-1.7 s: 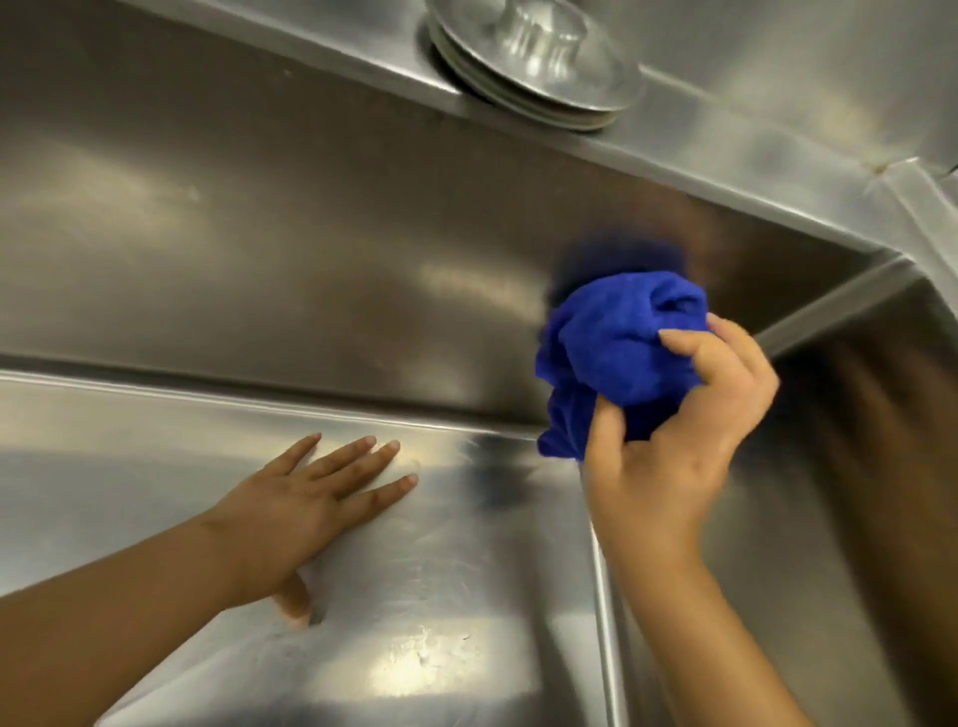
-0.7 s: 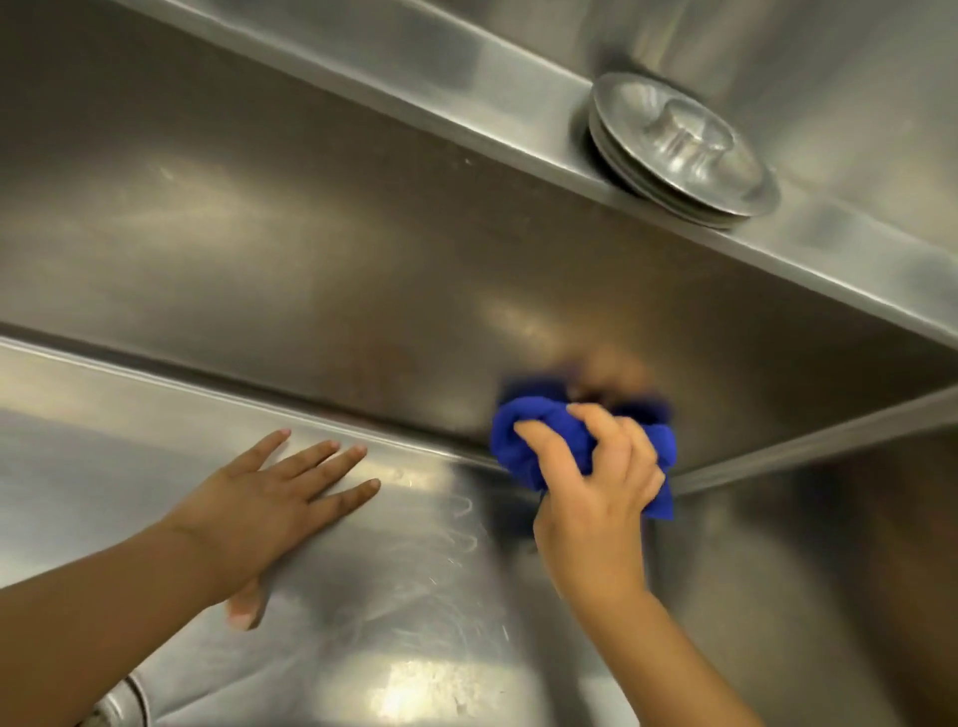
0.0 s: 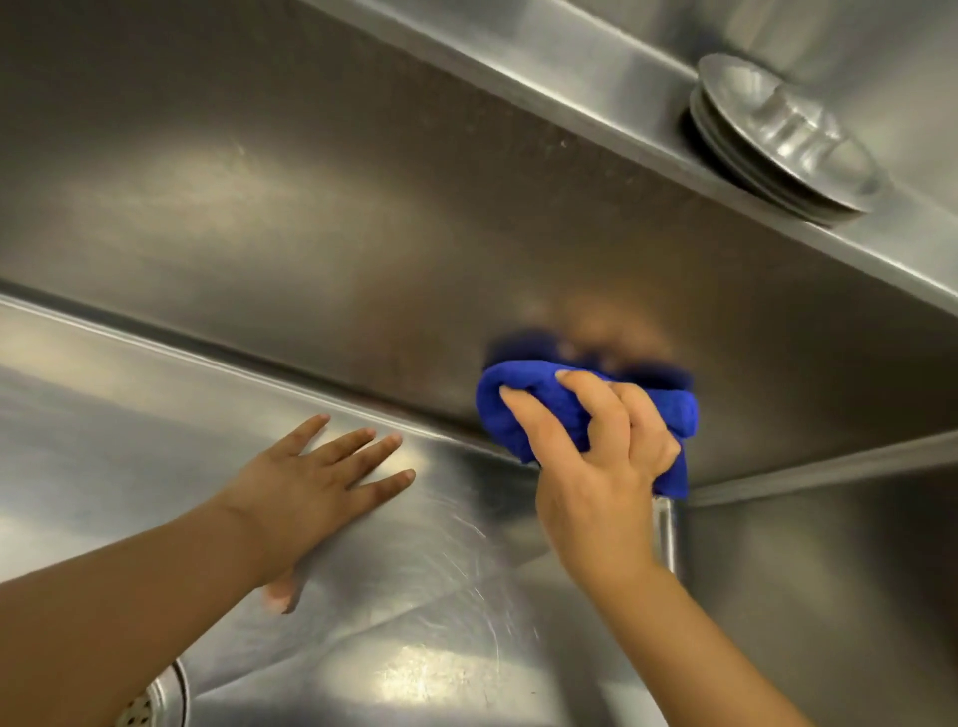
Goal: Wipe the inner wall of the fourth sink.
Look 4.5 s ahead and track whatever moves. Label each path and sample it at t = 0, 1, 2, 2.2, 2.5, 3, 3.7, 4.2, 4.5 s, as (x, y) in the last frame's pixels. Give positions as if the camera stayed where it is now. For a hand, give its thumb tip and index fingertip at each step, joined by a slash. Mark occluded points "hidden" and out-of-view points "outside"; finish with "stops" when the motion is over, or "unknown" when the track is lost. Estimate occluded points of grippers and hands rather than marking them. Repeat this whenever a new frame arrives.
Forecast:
blue cleaning cloth: (584, 418) (575, 295) (465, 395) (415, 358) (516, 444) (457, 434) (385, 306) (367, 323) (317, 188)
left hand: (289, 591)/(413, 460) (278, 565)/(341, 433) (268, 565)/(341, 433) (267, 565)/(340, 432) (271, 565)/(340, 429) (270, 563)/(316, 427) (160, 556)/(159, 391) (158, 562)/(160, 392) (153, 565)/(155, 390)
right hand: (576, 422)/(521, 381) (568, 320)/(493, 234) (455, 421)/(404, 374) (397, 374)/(346, 326) (493, 474)/(450, 442) (452, 469)/(409, 429) (393, 338)/(293, 255) (365, 354)/(286, 291) (300, 189)/(217, 121)

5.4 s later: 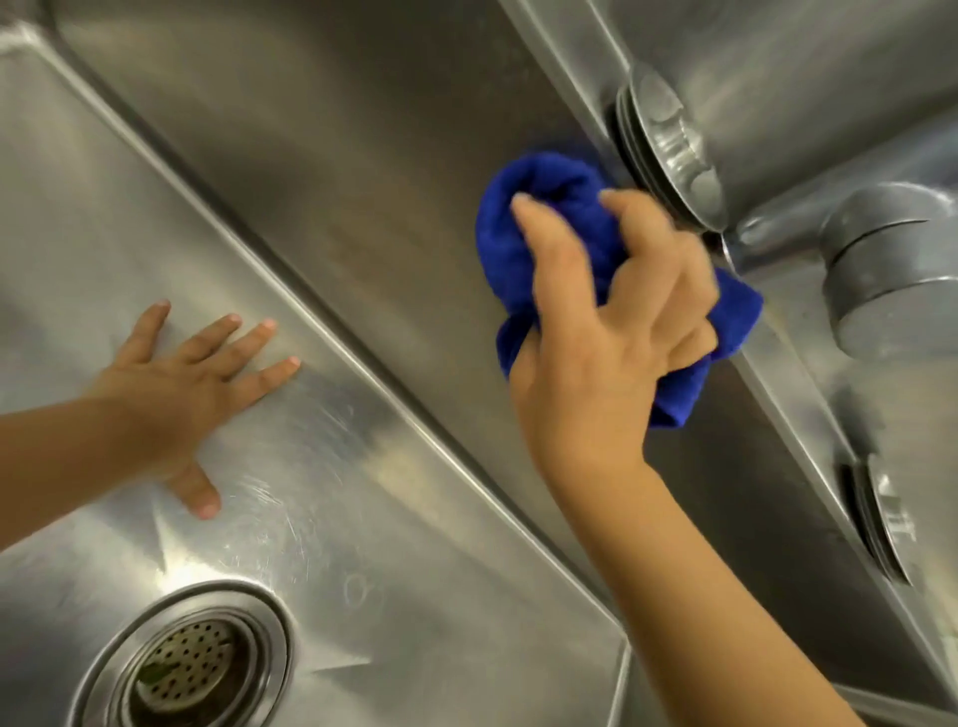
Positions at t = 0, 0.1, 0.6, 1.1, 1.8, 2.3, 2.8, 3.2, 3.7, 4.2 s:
blue cleaning cloth: (599, 282) (557, 334) (478, 388) (440, 392) (450, 428) (384, 312) (421, 280) (498, 166) (453, 131) outside
left hand: (213, 512)/(290, 351) (212, 511)/(287, 349) (216, 509)/(287, 351) (219, 508)/(294, 350) (218, 503)/(292, 348) (104, 409)/(206, 257) (21, 349)/(192, 234) (24, 358)/(182, 213) (19, 356)/(186, 222) (21, 344)/(190, 230)
right hand: (569, 282)/(536, 209) (528, 333)/(479, 282) (457, 404)/(412, 359) (429, 450)/(392, 382) (425, 481)/(398, 414) (359, 335)/(326, 275) (399, 291)/(368, 215) (484, 142)/(456, 90) (452, 127)/(416, 6) (421, 5)/outside

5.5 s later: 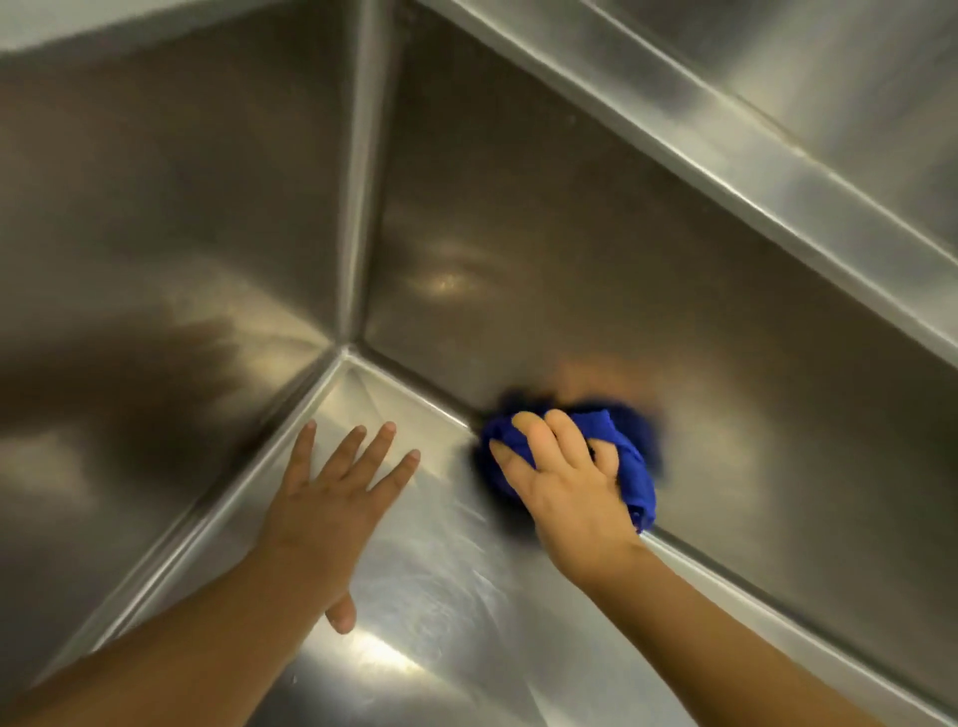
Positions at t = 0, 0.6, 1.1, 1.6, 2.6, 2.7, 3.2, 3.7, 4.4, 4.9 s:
blue cleaning cloth: (576, 462) (579, 373) (556, 343) (492, 269) (484, 512) (471, 515) (508, 557) (544, 563) (668, 653) (712, 676)
left hand: (348, 602)/(416, 437) (352, 608)/(412, 441) (353, 605)/(411, 438) (353, 602)/(410, 433) (356, 594)/(349, 443) (355, 584)/(343, 436) (341, 578)/(332, 443) (358, 584)/(349, 444) (504, 649)/(501, 515) (589, 690)/(583, 560)
right hand: (554, 532)/(507, 455) (553, 403)/(505, 324) (541, 367)/(484, 275) (467, 278)/(423, 194) (461, 480)/(469, 413) (439, 470)/(454, 407) (494, 502)/(525, 458) (535, 516)/(561, 472) (663, 593)/(691, 563) (696, 617)/(716, 577)

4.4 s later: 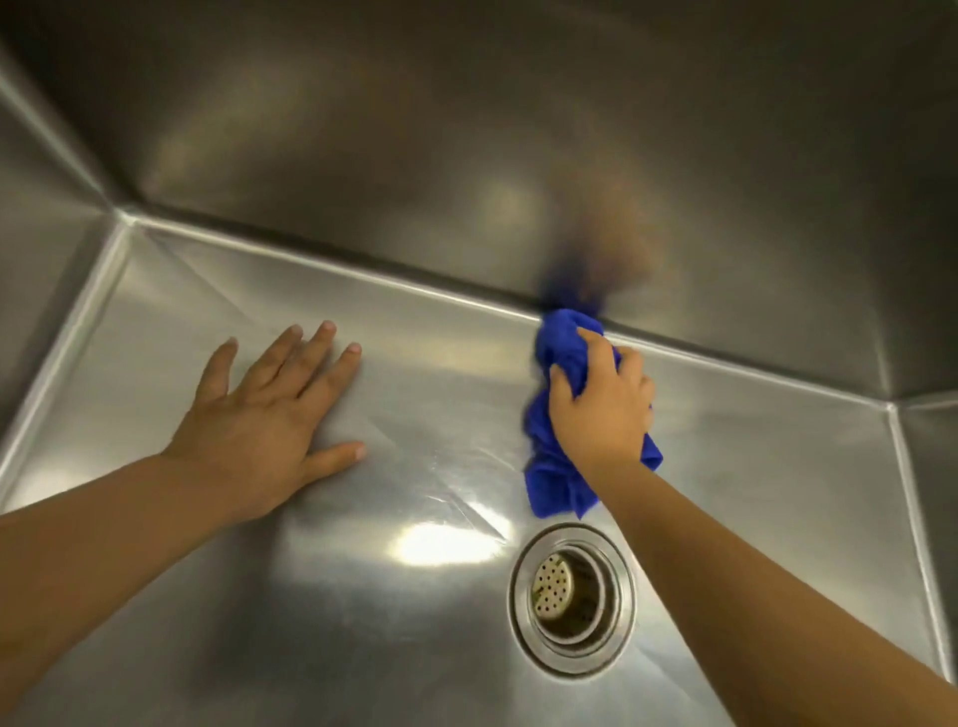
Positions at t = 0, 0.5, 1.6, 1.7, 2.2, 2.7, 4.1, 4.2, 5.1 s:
blue cleaning cloth: (576, 414) (621, 420) (735, 446) (786, 448) (838, 437) (861, 450) (699, 525) (686, 467) (415, 596)
left hand: (363, 439)/(346, 327) (466, 451)/(455, 349) (691, 519)/(674, 420) (705, 519)/(686, 422) (779, 555)/(763, 422) (776, 513)/(752, 419) (524, 548)/(498, 427) (491, 556)/(467, 429) (224, 598)/(204, 489)
right hand: (560, 364)/(586, 331) (597, 376)/(614, 336) (714, 414)/(740, 366) (771, 406)/(810, 380) (831, 423)/(854, 381) (850, 438)/(870, 397) (670, 528)/(682, 474) (656, 466)/(674, 413) (377, 658)/(346, 574)

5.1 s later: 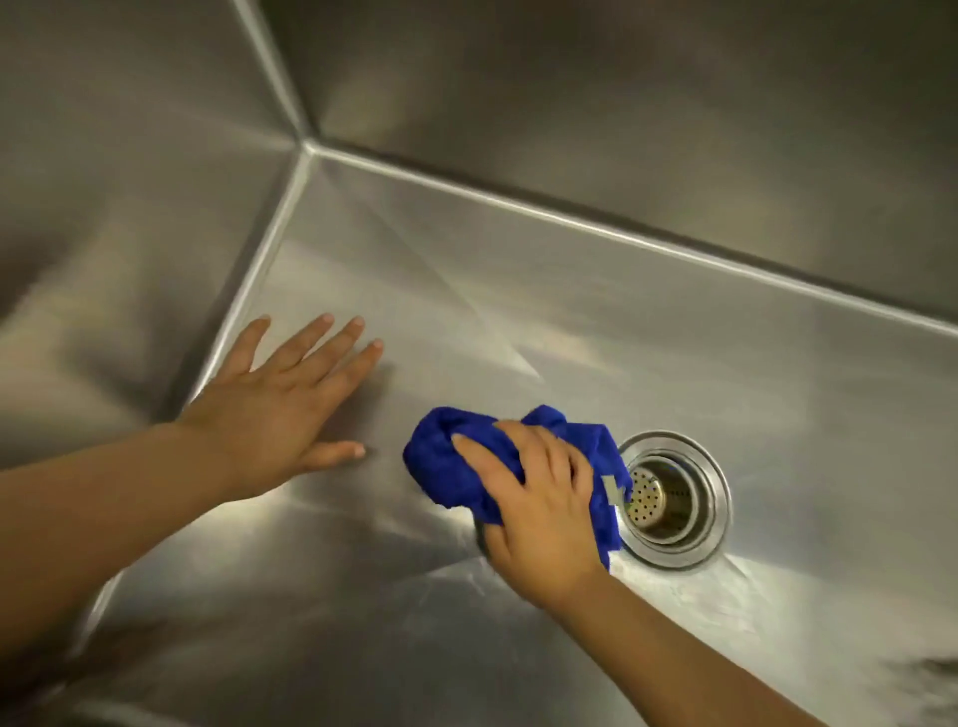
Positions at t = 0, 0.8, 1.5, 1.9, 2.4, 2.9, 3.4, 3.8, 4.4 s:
blue cleaning cloth: (516, 468) (436, 307) (309, 427) (277, 470) (352, 633) (400, 609) (501, 469) (554, 472) (468, 651)
left hand: (374, 427)/(356, 358) (211, 470)/(219, 337) (142, 468)/(185, 373) (70, 539)/(147, 430) (71, 590)/(171, 438) (210, 562)/(281, 415) (327, 539)/(359, 404) (360, 541)/(406, 403) (378, 563)/(427, 429)
right hand: (482, 513)/(461, 439) (403, 306)/(399, 240) (288, 473)/(237, 415) (243, 533)/(193, 471) (348, 713)/(274, 689) (391, 687)/(322, 651) (490, 523)/(446, 462) (553, 512)/(510, 451) (472, 723)/(397, 684)

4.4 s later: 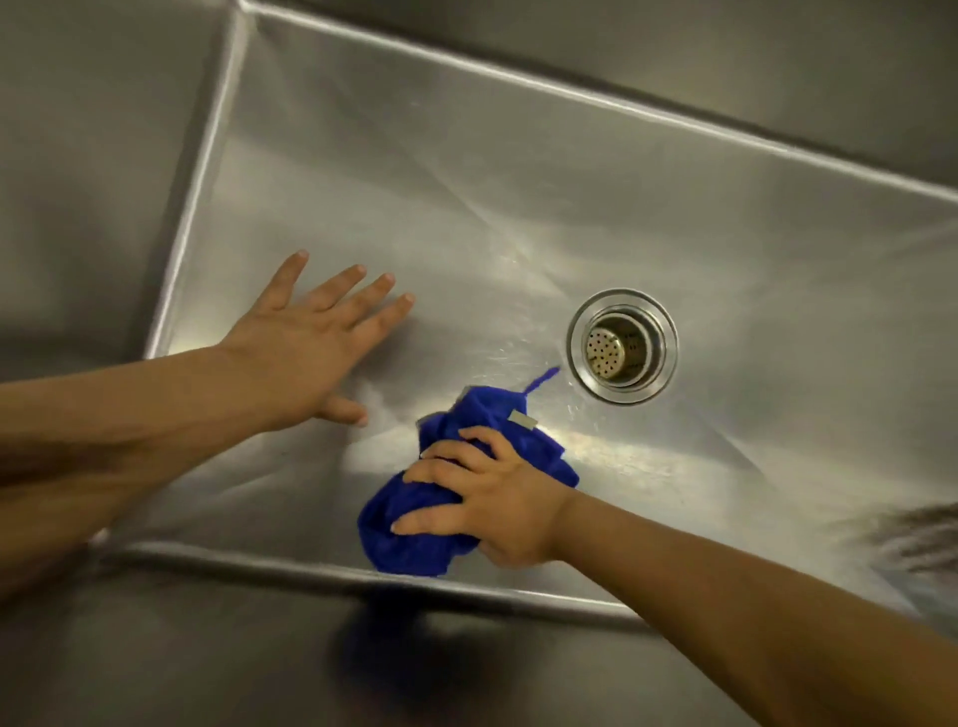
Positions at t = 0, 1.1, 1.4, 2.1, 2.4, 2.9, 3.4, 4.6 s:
blue cleaning cloth: (458, 480) (717, 324) (677, 547) (788, 447) (762, 423) (849, 349) (925, 332) (825, 524)
left hand: (372, 410)/(404, 286) (593, 413)/(613, 284) (615, 438)/(631, 300) (690, 422)/(718, 295) (723, 403)/(738, 280) (772, 405)/(789, 293) (811, 412)/(834, 306) (805, 454)/(810, 355)
right hand: (466, 529)/(401, 509) (692, 354)/(683, 297) (677, 622)/(626, 573) (786, 484)/(733, 441) (738, 461)/(720, 408) (827, 364)/(827, 314) (905, 328)/(925, 279) (829, 554)/(785, 520)

